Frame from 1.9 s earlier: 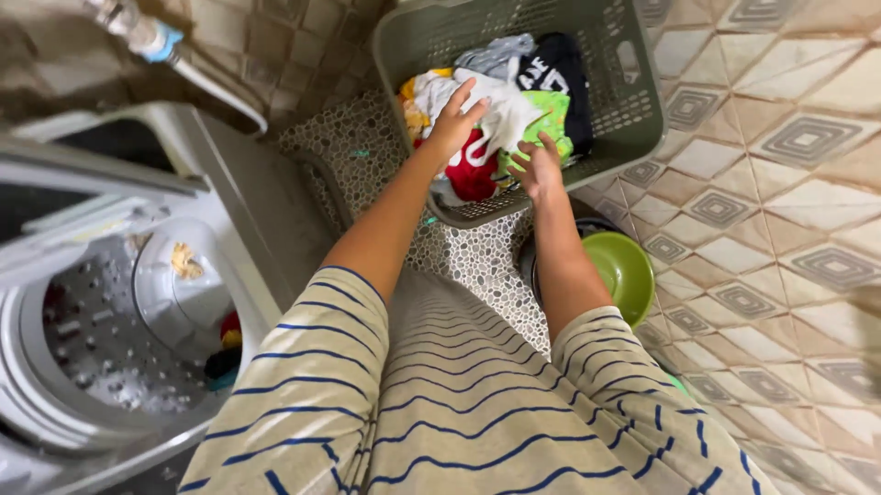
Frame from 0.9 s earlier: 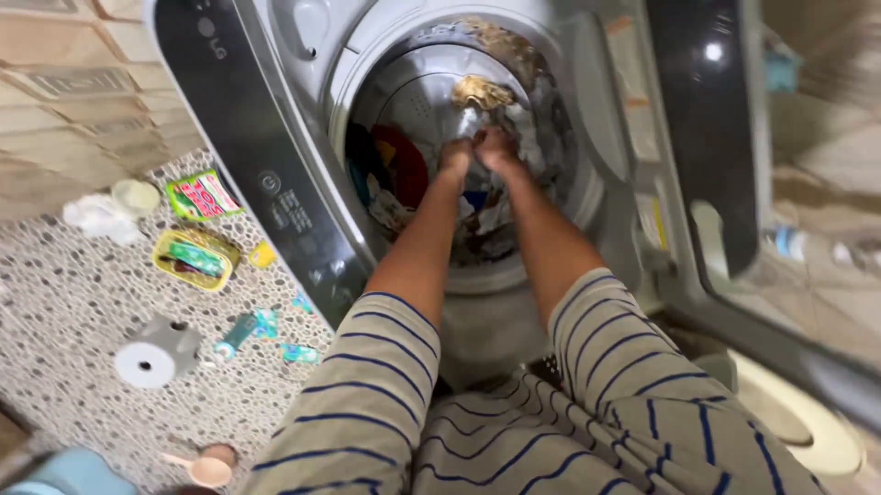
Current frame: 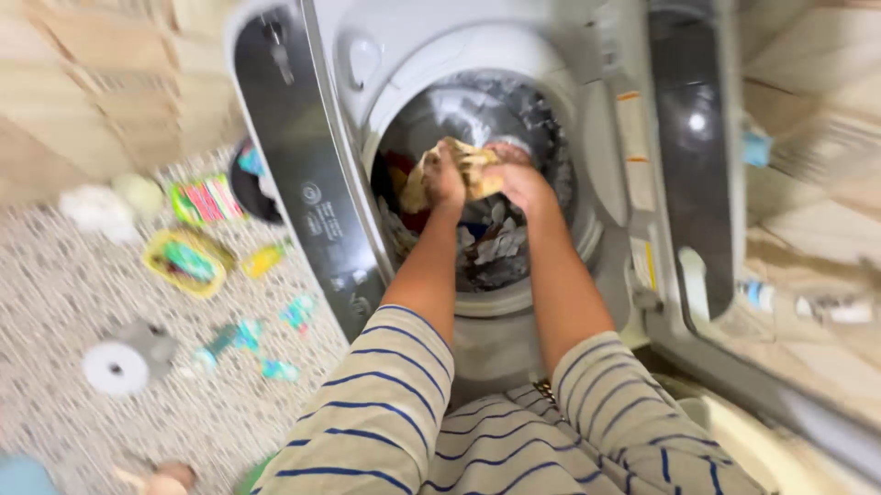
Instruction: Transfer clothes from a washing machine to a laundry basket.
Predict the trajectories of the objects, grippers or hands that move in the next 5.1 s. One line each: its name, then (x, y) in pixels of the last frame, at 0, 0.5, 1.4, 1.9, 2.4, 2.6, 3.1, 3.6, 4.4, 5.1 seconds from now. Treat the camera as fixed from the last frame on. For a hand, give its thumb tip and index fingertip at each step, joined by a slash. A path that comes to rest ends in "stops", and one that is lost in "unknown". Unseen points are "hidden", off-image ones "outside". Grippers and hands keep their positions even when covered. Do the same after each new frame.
yellow patterned garment: (461, 170) (642, 346) (701, 405) (656, 396) stops
small white garment: hidden hidden hidden hidden hidden (440, 163) (440, 163) (460, 196) (358, 335) outside
left hand: (446, 147)/(432, 149) (586, 311)/(596, 276) (729, 422)/(761, 394) (711, 424)/(727, 391) (490, 238)/(498, 216) (444, 170)/(443, 163) (422, 208)/(421, 212) (424, 217)/(423, 221) (419, 192)/(456, 187) (686, 460)/(718, 411)
right hand: (481, 169)/(484, 150) (701, 349)/(687, 305) (671, 432)/(669, 423) (684, 435)/(682, 416) (506, 266)/(499, 253) (453, 184)/(455, 180) (469, 203)/(481, 201) (481, 211)/(487, 212) (459, 275)/(467, 223) outside

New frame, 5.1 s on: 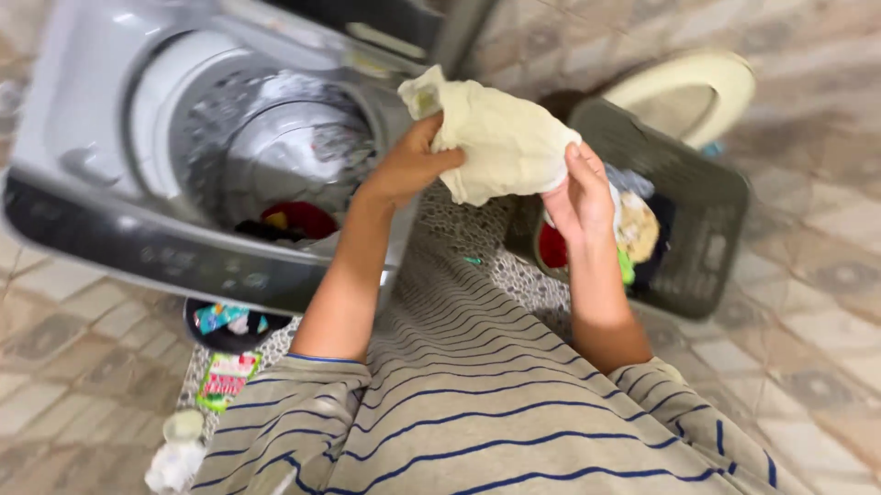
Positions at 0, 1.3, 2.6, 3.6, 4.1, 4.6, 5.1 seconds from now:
small white garment: (496, 140) (738, 183) hidden hidden hidden hidden (670, 252)
light gray garment with orange print: hidden hidden (367, 197) (350, 205) (354, 206) (357, 223) (351, 179)
left hand: (467, 152)/(470, 116) (619, 143)/(614, 128) (343, 215)/(348, 225) (362, 218)/(370, 220) (345, 226)/(355, 227) (338, 220)/(352, 225) (316, 186)/(319, 178)
right hand: (571, 146)/(550, 127) (693, 234)/(705, 229) (387, 205)/(392, 197) (379, 204)/(381, 204) (369, 230)/(369, 229) (349, 215)/(351, 215) (388, 153)/(393, 155)

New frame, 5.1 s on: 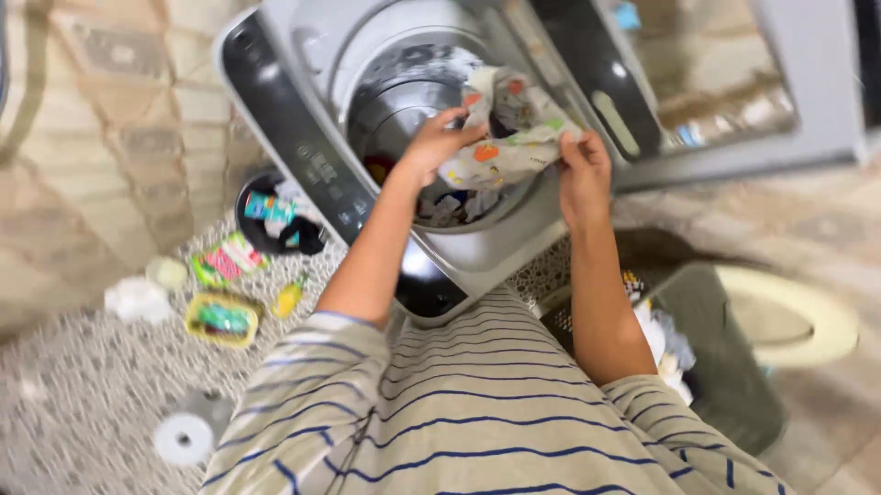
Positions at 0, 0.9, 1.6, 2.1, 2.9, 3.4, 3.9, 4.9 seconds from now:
light gray garment with orange print: (504, 135) (741, 350) (782, 397) stops
dark gray garment: (472, 124) (472, 124) (472, 124) (472, 124) (472, 124) (421, 150) (428, 137) (708, 359)
left hand: (481, 125)/(476, 115) (745, 305)/(781, 257) (679, 266)/(702, 242) (544, 210)/(554, 196) (400, 166)/(394, 152) (391, 181)/(385, 173) (390, 99)/(386, 114) (696, 310)/(747, 251)
right hand: (567, 139)/(568, 143) (744, 377)/(746, 361) (693, 358)/(703, 357) (614, 297)/(612, 288) (427, 170)/(430, 170) (416, 177)/(433, 179) (435, 122)/(439, 125) (735, 365)/(731, 347)

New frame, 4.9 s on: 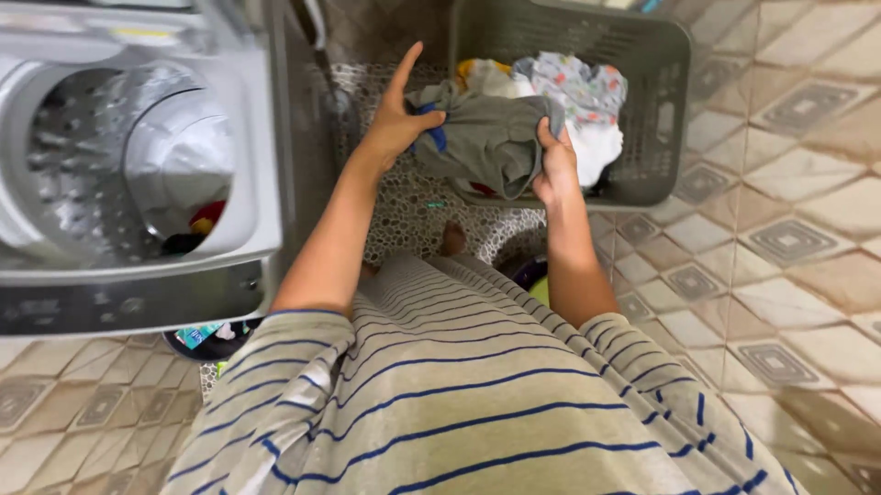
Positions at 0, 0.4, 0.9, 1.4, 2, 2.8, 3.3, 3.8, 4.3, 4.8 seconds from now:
dark gray garment: (485, 140) (505, 254) stops
off-white cloth: hidden hidden hidden (236, 213) (312, 221) (291, 219) (173, 277) (383, 204) (513, 138) (519, 177)
left hand: (445, 118)/(421, 49) (474, 151)/(450, 91) (421, 153)/(414, 129) (199, 203)/(202, 197) (300, 246)/(306, 251) (287, 244)/(306, 245) (189, 288)/(201, 268) (298, 129)/(334, 127) (486, 88)/(465, 57) (350, 215)/(360, 188)
right hand: (541, 118)/(533, 108) (546, 167)/(559, 155) (484, 142)/(479, 137) (221, 174)/(227, 176) (332, 215)/(339, 213) (265, 221)/(267, 213) (192, 299)/(147, 218) (444, 256)/(443, 229) (549, 152)/(548, 136) (469, 225)/(459, 216)

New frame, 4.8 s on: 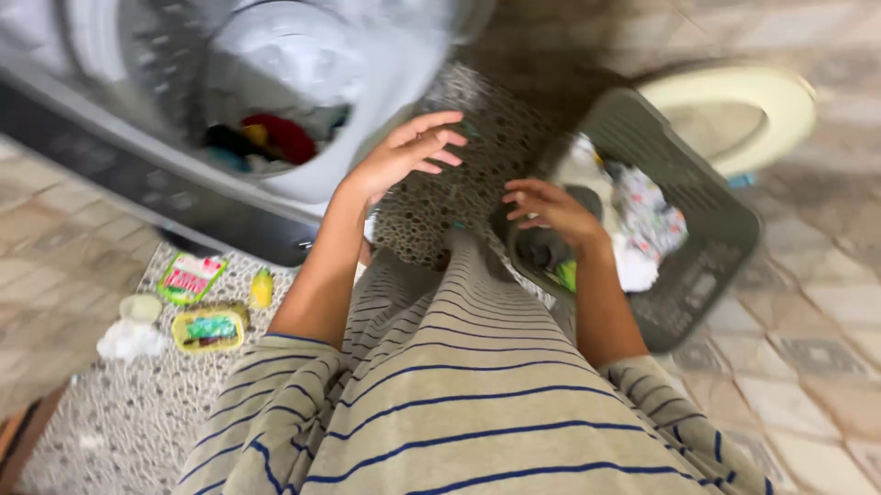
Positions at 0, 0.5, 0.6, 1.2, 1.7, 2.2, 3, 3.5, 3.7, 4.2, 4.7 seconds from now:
cream ruffled garment: hidden hidden hidden (348, 185) (330, 162) (271, 119) (548, 102) (639, 128) (573, 147) (574, 157) (574, 157)
small cream cloth: hidden hidden hidden hidden hidden (234, 89) (770, 198) (759, 194) (695, 205) (622, 250) (622, 250)
left hand: (442, 132)/(456, 113) (306, 108)/(312, 105) (311, 114)/(311, 112) (331, 168)/(332, 173) (333, 176)/(338, 159) (297, 73)/(259, 82) (575, 56)/(559, 51) (649, 93)/(636, 69) (572, 118)/(558, 100) (561, 103)/(558, 96) (282, 63)/(300, 63)
right hand: (521, 193)/(513, 182) (298, 104)/(297, 104) (314, 116)/(316, 115) (356, 188)/(360, 179) (335, 156)/(331, 152) (339, 84)/(334, 66) (818, 71)/(760, 81) (731, 167)/(703, 181) (706, 179)/(671, 178) (620, 213)/(635, 212) (412, 99)/(411, 99)

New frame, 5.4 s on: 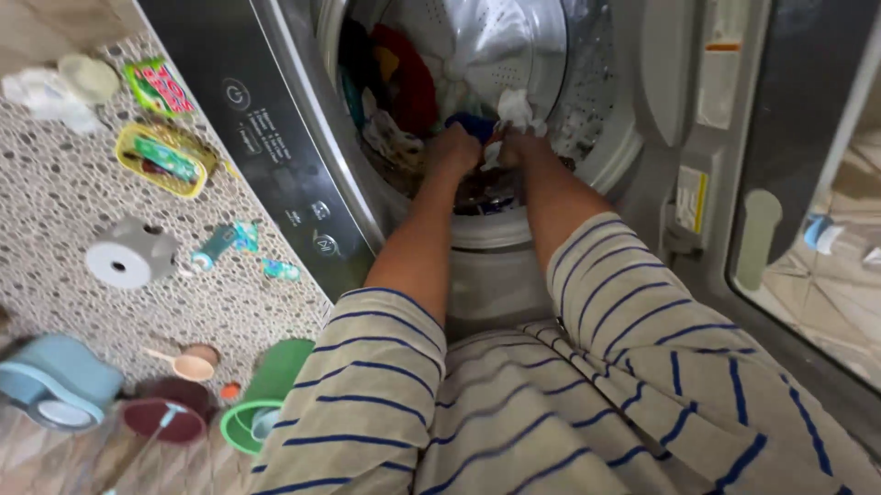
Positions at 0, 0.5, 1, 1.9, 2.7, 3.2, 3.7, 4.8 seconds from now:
white baby garment: (507, 135) (510, 151) (731, 256) outside (841, 396) stops
brown garment with orange trim: hidden hidden hidden hidden hidden (545, 156) (520, 143) (698, 269)
left hand: (475, 142)/(466, 155) (496, 155)/(488, 113) (709, 292)/(693, 221) outside (848, 341)/outside (558, 71)/(558, 47) (494, 98)/(488, 94) (734, 221)/(693, 208)
right hand: (501, 159)/(507, 125) (528, 130)/(527, 144) (770, 241)/(739, 189) outside (803, 346)/(807, 328) (587, 88)/(579, 83) (512, 137)/(515, 137) (765, 292)/(735, 257)

